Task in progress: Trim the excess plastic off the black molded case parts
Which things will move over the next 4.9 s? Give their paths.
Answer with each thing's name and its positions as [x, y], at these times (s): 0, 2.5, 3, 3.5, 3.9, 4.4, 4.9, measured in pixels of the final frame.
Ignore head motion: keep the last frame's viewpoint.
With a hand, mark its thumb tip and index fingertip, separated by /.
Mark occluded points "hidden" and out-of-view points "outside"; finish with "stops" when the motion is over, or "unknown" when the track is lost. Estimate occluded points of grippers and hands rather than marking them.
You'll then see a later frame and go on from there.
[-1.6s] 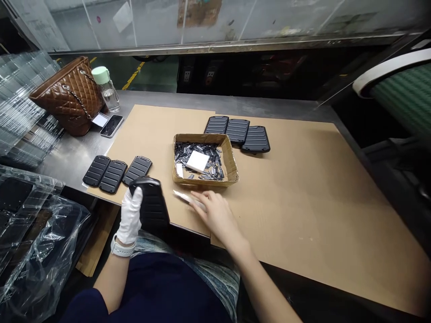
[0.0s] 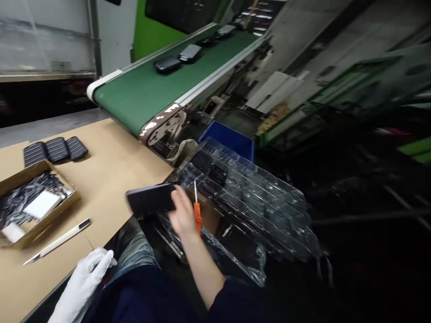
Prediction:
black ribbed plastic case part: hidden [19, 246] outside outside outside outside outside
slim utility knife: [59, 241] [59, 241] [59, 241] [59, 241] [59, 241] [47, 248] hidden
left hand: [110, 256]/[111, 270] outside/[34, 225] outside unknown
right hand: [173, 191]/[169, 188] [44, 282]/[39, 293] outside/[4, 246] outside outside [40, 250]/[44, 241] outside

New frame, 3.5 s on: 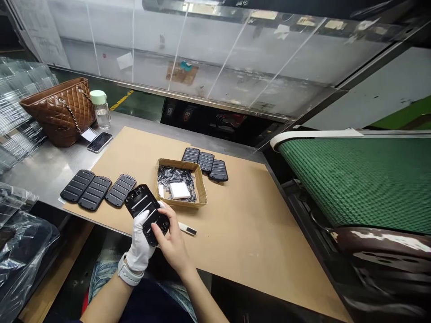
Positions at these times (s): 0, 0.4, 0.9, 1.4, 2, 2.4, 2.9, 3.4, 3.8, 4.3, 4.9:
black ribbed plastic case part: [147, 212] [138, 212] [130, 210] [148, 218] [146, 216] [137, 213] [148, 221] stops
slim utility knife: [186, 229] [186, 229] [166, 218] hidden hidden hidden hidden [162, 215] stops
right hand: [154, 225]/[157, 213] [152, 238]/[147, 240] [165, 216]/[166, 211] [162, 221]/[160, 201] [186, 208]/[176, 194] [178, 218]/[166, 201] [193, 198]/[167, 192] [205, 194]/[170, 188] [207, 196]/[174, 185] [206, 194]/[181, 191] [209, 197]/[187, 196]

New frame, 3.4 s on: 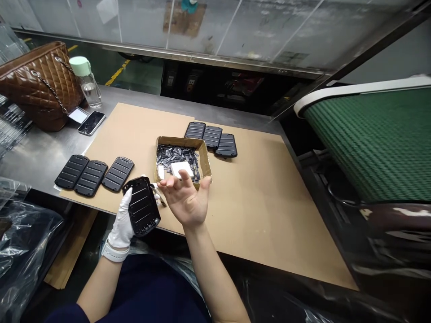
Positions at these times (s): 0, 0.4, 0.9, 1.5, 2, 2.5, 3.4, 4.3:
black ribbed plastic case part: [142, 205] [143, 206] [144, 207] [145, 207] [145, 207] [146, 206] [144, 204] [152, 197]
slim utility knife: [160, 199] [160, 199] [160, 199] [160, 199] [160, 199] [160, 199] [171, 194] [177, 190]
left hand: [133, 187]/[144, 178] [132, 187]/[145, 179] [133, 187]/[146, 179] [132, 187]/[145, 179] [132, 187]/[145, 179] [134, 184]/[146, 176] [134, 185]/[150, 182] [155, 204]/[155, 197]
right hand: [209, 174]/[168, 169] [213, 175]/[173, 166] [210, 173]/[180, 173] [214, 177]/[187, 178] [208, 174]/[186, 178] [191, 178]/[191, 192] [171, 194]/[166, 196] [207, 189]/[168, 182]

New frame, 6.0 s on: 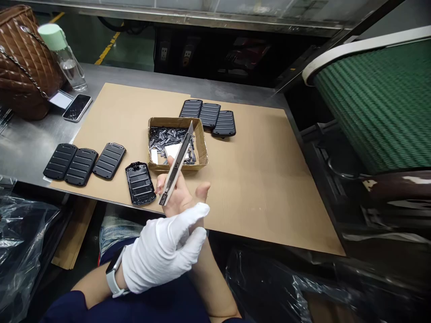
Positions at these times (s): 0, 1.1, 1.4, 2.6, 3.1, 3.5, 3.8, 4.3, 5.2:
black ribbed plastic case part: [140, 183] [140, 183] [140, 183] [130, 189] [123, 188] [124, 190] [125, 190] [126, 192] [131, 200]
slim utility knife: [177, 164] [182, 173] [172, 182] [162, 191] [167, 201] [166, 202] [166, 202] [165, 200] [150, 188]
left hand: [196, 233]/[202, 207] [143, 184]/[145, 179] [131, 173]/[121, 160] [119, 172]/[137, 162] [105, 171]/[127, 161] [108, 172]/[127, 161] [109, 172]/[128, 162] [109, 173]/[127, 161] [117, 180]/[136, 163]
right hand: [212, 180]/[164, 161] [191, 177]/[173, 168] [204, 176]/[161, 175] [162, 187]/[156, 180] [194, 177]/[159, 176] [196, 178]/[158, 178] [193, 178]/[159, 178] [179, 186]/[160, 175] [152, 198]/[146, 178]

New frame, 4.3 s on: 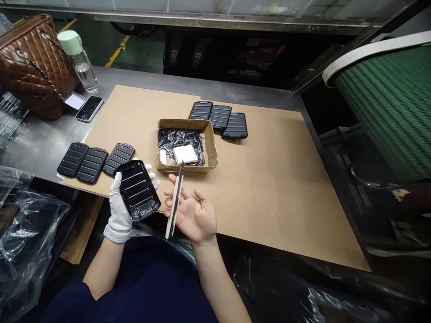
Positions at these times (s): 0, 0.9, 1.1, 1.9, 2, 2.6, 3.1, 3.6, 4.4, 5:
black ribbed plastic case part: [138, 190] [151, 198] [150, 198] [151, 199] [151, 199] [153, 198] [152, 199] [151, 195] [147, 193] [144, 193]
slim utility knife: [175, 201] [162, 188] [161, 187] [159, 187] [159, 187] [174, 196] [155, 189] [189, 189] [186, 201] [177, 204]
left hand: [120, 172]/[138, 161] [129, 179]/[147, 163] [130, 180]/[148, 165] [132, 180]/[149, 169] [133, 179]/[149, 167] [136, 180]/[148, 168] [138, 184]/[150, 175] [129, 176]/[144, 163] [124, 173]/[139, 160] [121, 171]/[140, 160]
right hand: [189, 187]/[169, 176] [162, 198]/[157, 178] [162, 198]/[156, 177] [161, 197]/[153, 178] [161, 197]/[153, 178] [166, 195]/[160, 178] [157, 194]/[152, 174] [215, 170]/[173, 159] [230, 171]/[168, 160] [194, 172]/[159, 165]

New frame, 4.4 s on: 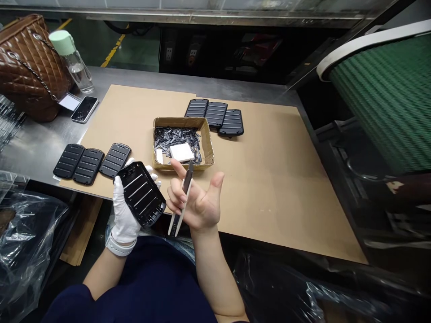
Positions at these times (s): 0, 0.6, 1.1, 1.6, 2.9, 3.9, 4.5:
black ribbed plastic case part: [142, 193] [139, 192] [136, 187] [143, 189] [143, 181] [148, 180] [147, 183]
slim utility knife: [181, 199] [172, 203] [182, 206] [167, 214] [168, 181] [152, 199] [160, 188]
left hand: [117, 174]/[133, 160] [115, 172]/[134, 160] [114, 169]/[135, 165] [123, 175]/[131, 167] [140, 176]/[140, 173] [138, 173]/[146, 176] [151, 185]/[146, 176]
right hand: [223, 168]/[162, 159] [188, 170]/[153, 164] [178, 189]/[168, 178] [149, 211]/[146, 204] [167, 191]/[164, 181] [149, 205]/[146, 192] [158, 195]/[158, 184]

